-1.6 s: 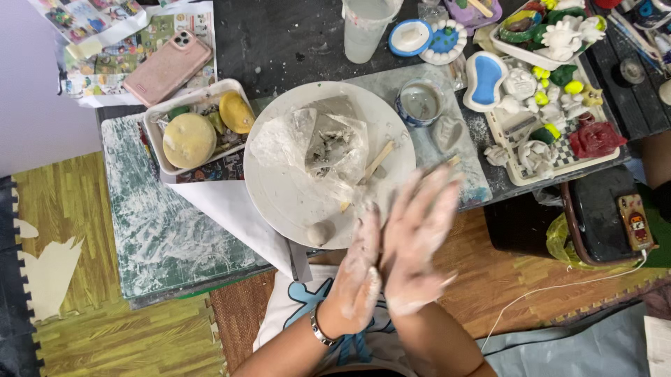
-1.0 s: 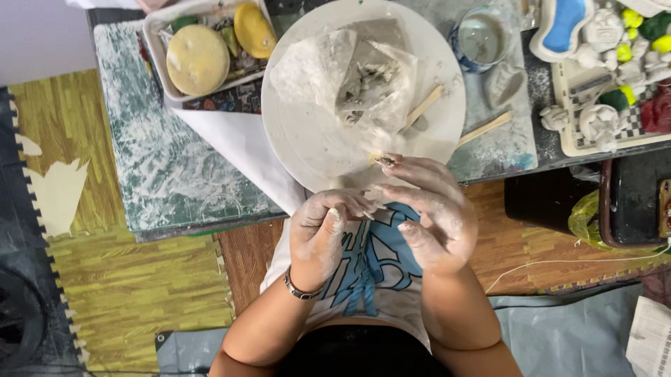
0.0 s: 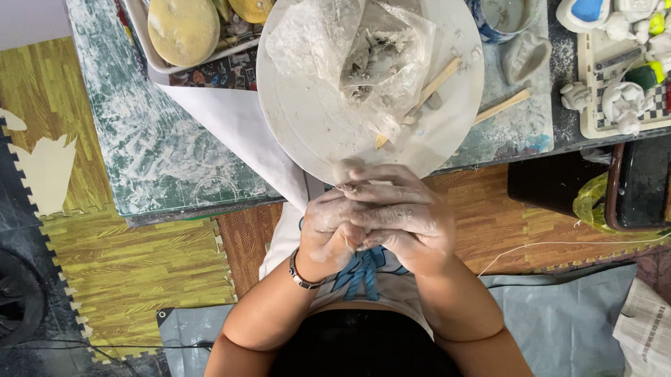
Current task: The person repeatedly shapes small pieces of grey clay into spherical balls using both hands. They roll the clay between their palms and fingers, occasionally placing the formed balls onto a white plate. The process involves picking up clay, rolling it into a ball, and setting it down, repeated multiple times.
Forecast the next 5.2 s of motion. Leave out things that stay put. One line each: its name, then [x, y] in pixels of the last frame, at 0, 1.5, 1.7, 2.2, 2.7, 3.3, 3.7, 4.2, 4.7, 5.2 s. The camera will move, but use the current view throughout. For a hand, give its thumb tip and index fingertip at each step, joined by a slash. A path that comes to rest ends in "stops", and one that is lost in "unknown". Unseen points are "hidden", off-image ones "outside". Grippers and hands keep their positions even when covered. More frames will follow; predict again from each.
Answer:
grey clay ball: [349, 170] [349, 170] [349, 170] [355, 174] [371, 213] [370, 211] [376, 212] [380, 210] [378, 208] [383, 217]
left hand: [355, 224]/[361, 230] [373, 217]/[383, 209] [349, 198]/[341, 173] [360, 201]/[357, 152] [359, 236]/[378, 191] [370, 224]/[381, 188] [374, 235]/[383, 191] [372, 236]/[389, 195] [370, 223]/[384, 191] [377, 249]/[388, 196]
right hand: [357, 239]/[355, 216] [368, 227]/[381, 206] [415, 202]/[424, 188] [393, 200]/[403, 174] [382, 255]/[382, 219] [365, 229]/[374, 192] [374, 239]/[376, 207] [372, 240]/[373, 210] [371, 237]/[378, 212] [439, 246]/[416, 183]

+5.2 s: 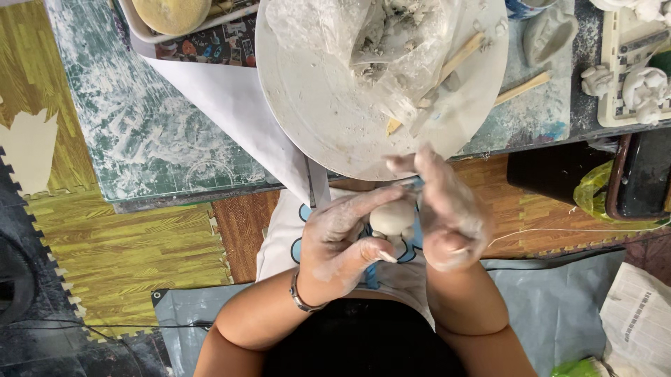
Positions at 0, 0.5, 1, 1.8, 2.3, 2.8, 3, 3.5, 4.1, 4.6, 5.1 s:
grey clay ball: [392, 217] [390, 224] [397, 230] [393, 219] [381, 208] [382, 197] [380, 201] [374, 192] [388, 204] [358, 178] [338, 148]
left hand: [386, 252]/[397, 193] [405, 264]/[385, 191] [409, 273]/[383, 197] [397, 254]/[381, 192] [367, 217]/[387, 195] [350, 198]/[386, 191] [360, 204]/[386, 186] [353, 210]/[380, 178] [395, 235]/[379, 185] [370, 202]/[356, 150] [341, 190]/[317, 131]
right hand: [455, 252]/[434, 183] [416, 237]/[393, 191] [433, 238]/[389, 194] [411, 247]/[383, 185] [391, 235]/[388, 191] [421, 251]/[392, 178] [402, 244]/[387, 182] [376, 247]/[392, 171] [437, 199]/[383, 162] [401, 184]/[396, 144] [464, 126]/[477, 129]

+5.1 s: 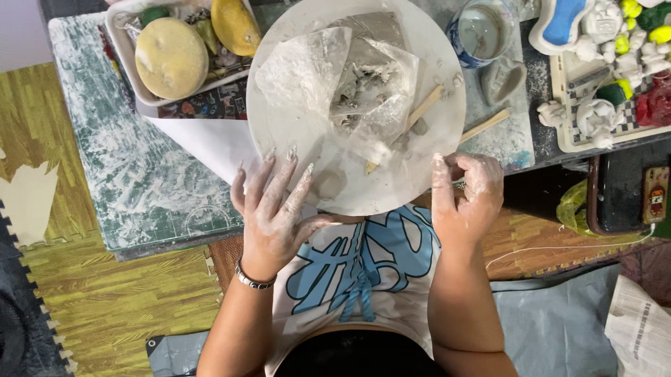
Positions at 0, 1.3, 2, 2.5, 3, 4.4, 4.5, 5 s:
left hand: [333, 221]/[308, 171] [324, 213]/[319, 190] [362, 203]/[345, 184] [405, 208]/[405, 160] [388, 207]/[393, 176] [422, 151]/[416, 121] [418, 153]/[407, 137] [422, 157]/[411, 110]
right hand: [436, 159]/[447, 161] [393, 175]/[399, 147] [424, 163]/[423, 161] [404, 182]/[398, 184] [401, 184]/[394, 195] [497, 153]/[479, 154] [501, 156]/[480, 156] [490, 140]/[467, 144]

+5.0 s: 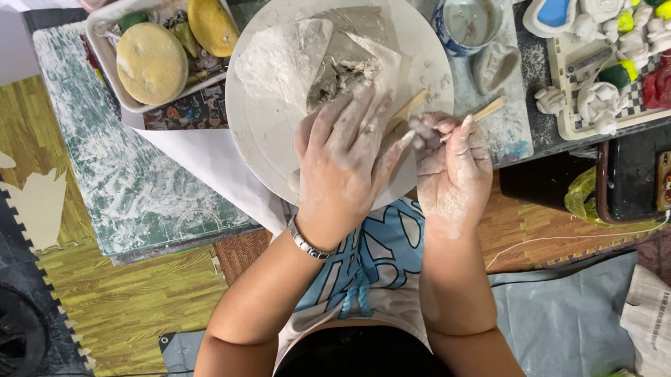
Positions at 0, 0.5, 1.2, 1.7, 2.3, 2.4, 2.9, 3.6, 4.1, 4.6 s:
small grey clay piece: [417, 141] [399, 145] [371, 150] [371, 150] [371, 150] [371, 150] [371, 150] hidden hidden hidden
left hand: [399, 146]/[382, 97] [406, 156]/[402, 95] [343, 219]/[354, 190] [351, 219]/[354, 208] [355, 213]/[344, 211] [359, 218]/[349, 216] [387, 199]/[393, 178] [384, 203]/[372, 174] [346, 224]/[352, 211] [348, 225]/[361, 216]
right hand: [471, 125]/[447, 130] [470, 117]/[452, 133] [485, 172]/[457, 173] [460, 187]/[436, 183] [435, 183]/[428, 175] [433, 180]/[429, 172] [449, 191]/[467, 171] [409, 203]/[427, 181] [374, 240]/[386, 217] [366, 230]/[375, 214]

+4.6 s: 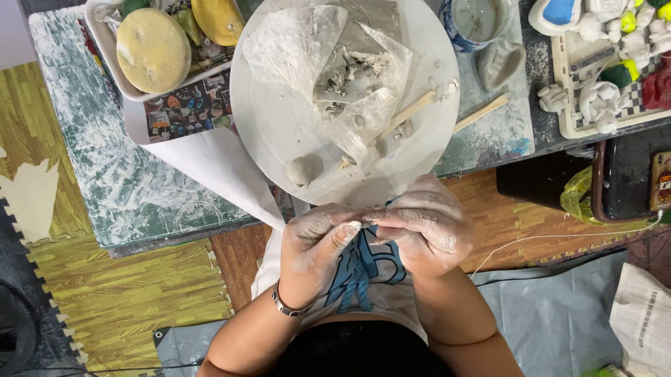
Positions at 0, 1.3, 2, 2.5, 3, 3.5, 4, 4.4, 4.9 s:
left hand: [355, 225]/[367, 215] [346, 278]/[365, 225] [331, 232]/[366, 208] [325, 227]/[362, 211] [312, 218]/[353, 211] [301, 214]/[353, 211] [278, 213]/[321, 193] [268, 188]/[326, 117] [246, 220]/[294, 127]
right hand: [374, 231]/[384, 214] [363, 223]/[357, 223] [430, 202]/[425, 207] [396, 226]/[406, 204] [420, 205]/[412, 191] [400, 202]/[402, 194] [395, 209]/[391, 215] [342, 240]/[334, 215] [370, 293]/[338, 231]

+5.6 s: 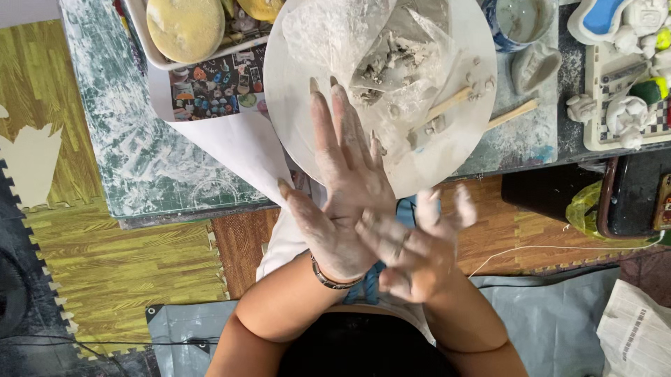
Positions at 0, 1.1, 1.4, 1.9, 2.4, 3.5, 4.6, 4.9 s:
left hand: [276, 196]/[321, 98] [280, 163]/[343, 91] [279, 160]/[340, 90] [270, 190]/[327, 99] [294, 203]/[378, 128] [267, 222]/[264, 180] [334, 183]/[324, 141] [337, 179]/[317, 136]
right hand: [391, 284]/[359, 222] [389, 259]/[365, 196] [383, 290]/[349, 229] [361, 276]/[344, 228] [373, 258]/[365, 231] outside unknown

